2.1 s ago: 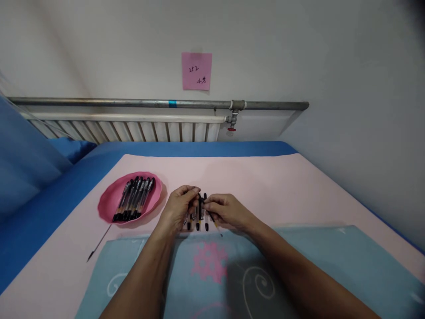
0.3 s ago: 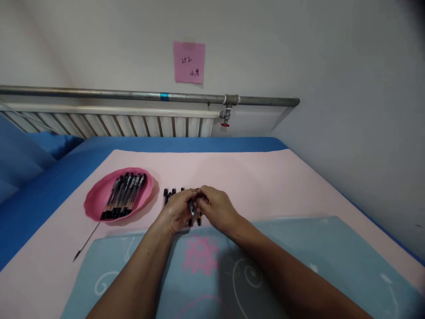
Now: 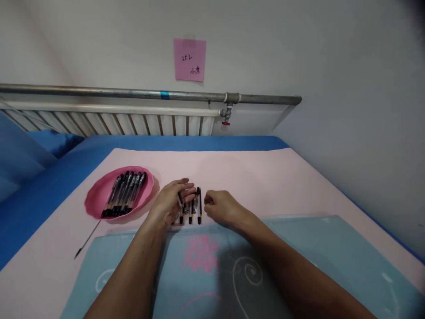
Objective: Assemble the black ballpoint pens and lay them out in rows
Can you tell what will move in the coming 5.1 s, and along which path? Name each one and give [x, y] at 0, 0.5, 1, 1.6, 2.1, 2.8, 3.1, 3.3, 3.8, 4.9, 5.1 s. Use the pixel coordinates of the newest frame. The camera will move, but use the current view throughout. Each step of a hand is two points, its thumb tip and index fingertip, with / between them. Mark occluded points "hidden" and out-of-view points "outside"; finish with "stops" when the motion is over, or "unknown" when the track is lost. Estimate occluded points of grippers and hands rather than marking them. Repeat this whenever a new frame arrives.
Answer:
clear and black pen cap: [181, 200] [189, 201] [208, 194] [204, 197] stops
left hand: [189, 187]/[190, 180] [195, 186]/[196, 179] [181, 174]/[183, 171] [174, 172]/[179, 174] [172, 172]/[178, 173] [172, 173]/[178, 174] [172, 173]/[177, 175] [173, 173]/[178, 175] [177, 174]/[180, 176] [181, 176]/[182, 179] [181, 177]/[183, 179]
right hand: [206, 205]/[204, 206] [199, 198]/[195, 202] [211, 192]/[206, 192] [209, 193]/[205, 195] [206, 195]/[206, 196] [204, 196]/[204, 197] [211, 196]/[209, 200] [210, 204]/[208, 208] [208, 211]/[206, 215] [208, 207]/[205, 204] [208, 205]/[206, 203]

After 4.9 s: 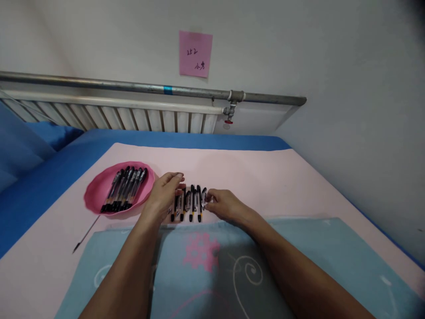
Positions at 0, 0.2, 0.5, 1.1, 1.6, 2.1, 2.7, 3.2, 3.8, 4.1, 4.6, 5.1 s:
clear pen barrel with black ends: hidden hidden hidden hidden hidden [123, 186] [201, 192] [201, 201] [204, 199] [205, 196] [204, 192] [205, 191]
clear and black pen cap: hidden hidden hidden hidden hidden hidden [196, 166] [157, 171] hidden hidden hidden [179, 189]
left hand: [183, 173]/[184, 176] [183, 174]/[184, 176] [185, 176]/[186, 177] [122, 171]/[123, 171] [139, 176]/[131, 176] [135, 175]/[132, 177] [199, 174]/[197, 181] [157, 162]/[158, 163] [188, 171]/[190, 172] stops
right hand: [209, 205]/[205, 202] [209, 203]/[207, 202] [210, 201]/[206, 197] [215, 193]/[212, 194] [216, 191]/[214, 195] [217, 190]/[215, 195] [202, 193]/[201, 195] [202, 200]/[203, 205] [204, 198]/[205, 199] [205, 192]/[202, 202] [203, 191]/[205, 198] [204, 192]/[205, 195]

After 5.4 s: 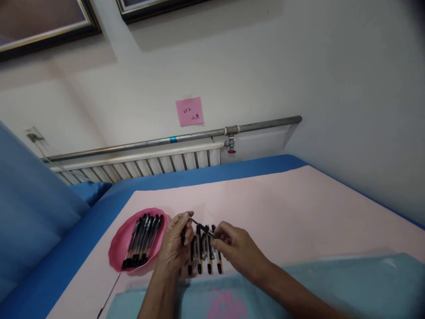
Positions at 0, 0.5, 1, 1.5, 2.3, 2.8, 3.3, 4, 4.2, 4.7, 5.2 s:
small silver pen tip cone: [227, 259] [227, 259] [227, 259] [227, 259] [227, 259] [225, 261] [233, 269] [225, 262] stops
clear pen barrel with black ends: [215, 237] [223, 228] [224, 234] [229, 236] [226, 238] [228, 234] [233, 247] [226, 241] [229, 243] [225, 247] [223, 251]
clear and black pen cap: [183, 234] [174, 230] [160, 231] [168, 233] [171, 233] [171, 233] [172, 233] [173, 235] [173, 235] [176, 237] hidden
thin black ink refill: [195, 222] [199, 209] [161, 213] [171, 214] [174, 216] [175, 216] [176, 217] [177, 218] [179, 218] [180, 219] [209, 232]
left hand: [190, 213]/[193, 214] [177, 212]/[177, 212] [168, 211]/[167, 211] [175, 214]/[172, 213] [177, 215]/[176, 214] [178, 215]/[177, 214] [180, 216]/[179, 215] [180, 216]/[179, 215] [181, 216]/[180, 216] [185, 217]/[185, 217] [213, 232]/[212, 234]
right hand: [213, 241]/[217, 243] [220, 228]/[223, 233] [223, 233]/[224, 238] [227, 233]/[229, 235] [225, 233]/[226, 235] [228, 230]/[229, 230] [232, 244]/[230, 240] [228, 236]/[227, 231] [228, 237]/[226, 230] [227, 242]/[223, 234] [219, 237]/[217, 240]

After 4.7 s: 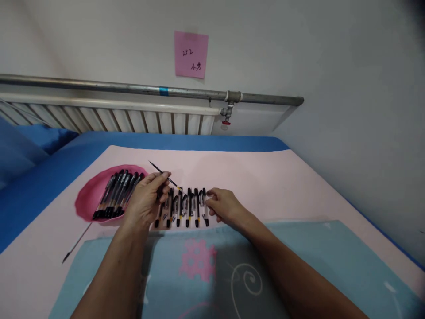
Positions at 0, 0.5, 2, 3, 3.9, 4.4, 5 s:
clear and black pen cap: [159, 192] hidden [186, 203] [183, 202] [197, 205] [216, 191] [211, 199]
thin black ink refill: [165, 176] [194, 192] [212, 208] [207, 207] stops
left hand: [172, 174]/[171, 175] [199, 192]/[198, 193] [193, 183]/[200, 194] [190, 181]/[196, 188] [201, 188]/[199, 182] [189, 179]/[189, 178] [140, 168]/[140, 166]
right hand: [207, 203]/[205, 196] [203, 197]/[201, 199] [209, 192]/[204, 194] [217, 207]/[210, 207] [199, 200]/[194, 199] [217, 194]/[216, 193] [212, 195]/[208, 193]

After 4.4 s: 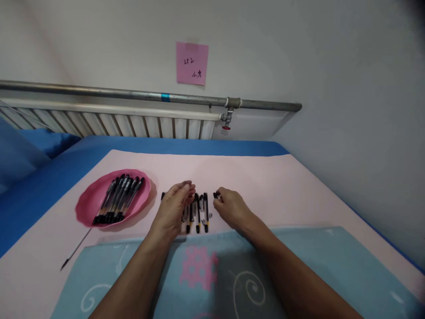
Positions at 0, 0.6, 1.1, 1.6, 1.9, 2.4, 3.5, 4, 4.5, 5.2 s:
clear and black pen cap: [217, 196] [211, 204] stops
clear pen barrel with black ends: hidden hidden [118, 195] [142, 179] [198, 198] [196, 213] [198, 209] [200, 207] [200, 211] [203, 203]
clear and black pen cap: hidden hidden hidden [132, 159] [192, 175] [156, 176] [166, 187] [167, 187] [167, 188] [141, 182]
left hand: [190, 184]/[190, 183] [141, 173]/[142, 171] [134, 191]/[131, 191] [142, 172]/[141, 173] [197, 190]/[198, 189] [157, 173]/[156, 175] [181, 180]/[184, 179] [182, 181]/[185, 179] [184, 182]/[186, 180] [160, 173]/[158, 177]
right hand: [218, 199]/[217, 198] [213, 200]/[209, 198] [216, 193]/[213, 192] [213, 190]/[208, 193] [198, 206]/[197, 212] [198, 215]/[199, 223] [198, 206]/[198, 216] [197, 207]/[199, 206] [199, 205]/[198, 217] [205, 203]/[202, 208]

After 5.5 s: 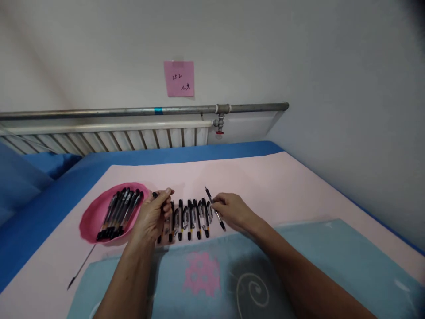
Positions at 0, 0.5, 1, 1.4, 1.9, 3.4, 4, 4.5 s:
clear pen barrel with black ends: [216, 210] [207, 214] [212, 215] [218, 216] [215, 215] stops
clear and black pen cap: [157, 197] [172, 199] [140, 194] [141, 194] [149, 195] [181, 202] [189, 214] [185, 204]
thin black ink refill: [208, 191] [193, 193] [173, 196] [176, 199] [179, 201] [217, 213] stops
left hand: [174, 189]/[172, 192] [186, 196]/[187, 196] [162, 186]/[156, 188] [162, 188]/[159, 189] [167, 189]/[164, 190] [197, 200]/[195, 203] [199, 200]/[202, 204] [200, 200]/[199, 203]
right hand: [214, 205]/[211, 207] [205, 209]/[199, 205] [211, 215]/[206, 217] [217, 209]/[214, 207] [215, 208]/[212, 205] [218, 208]/[215, 207] [203, 214]/[198, 216] [229, 218]/[226, 222]

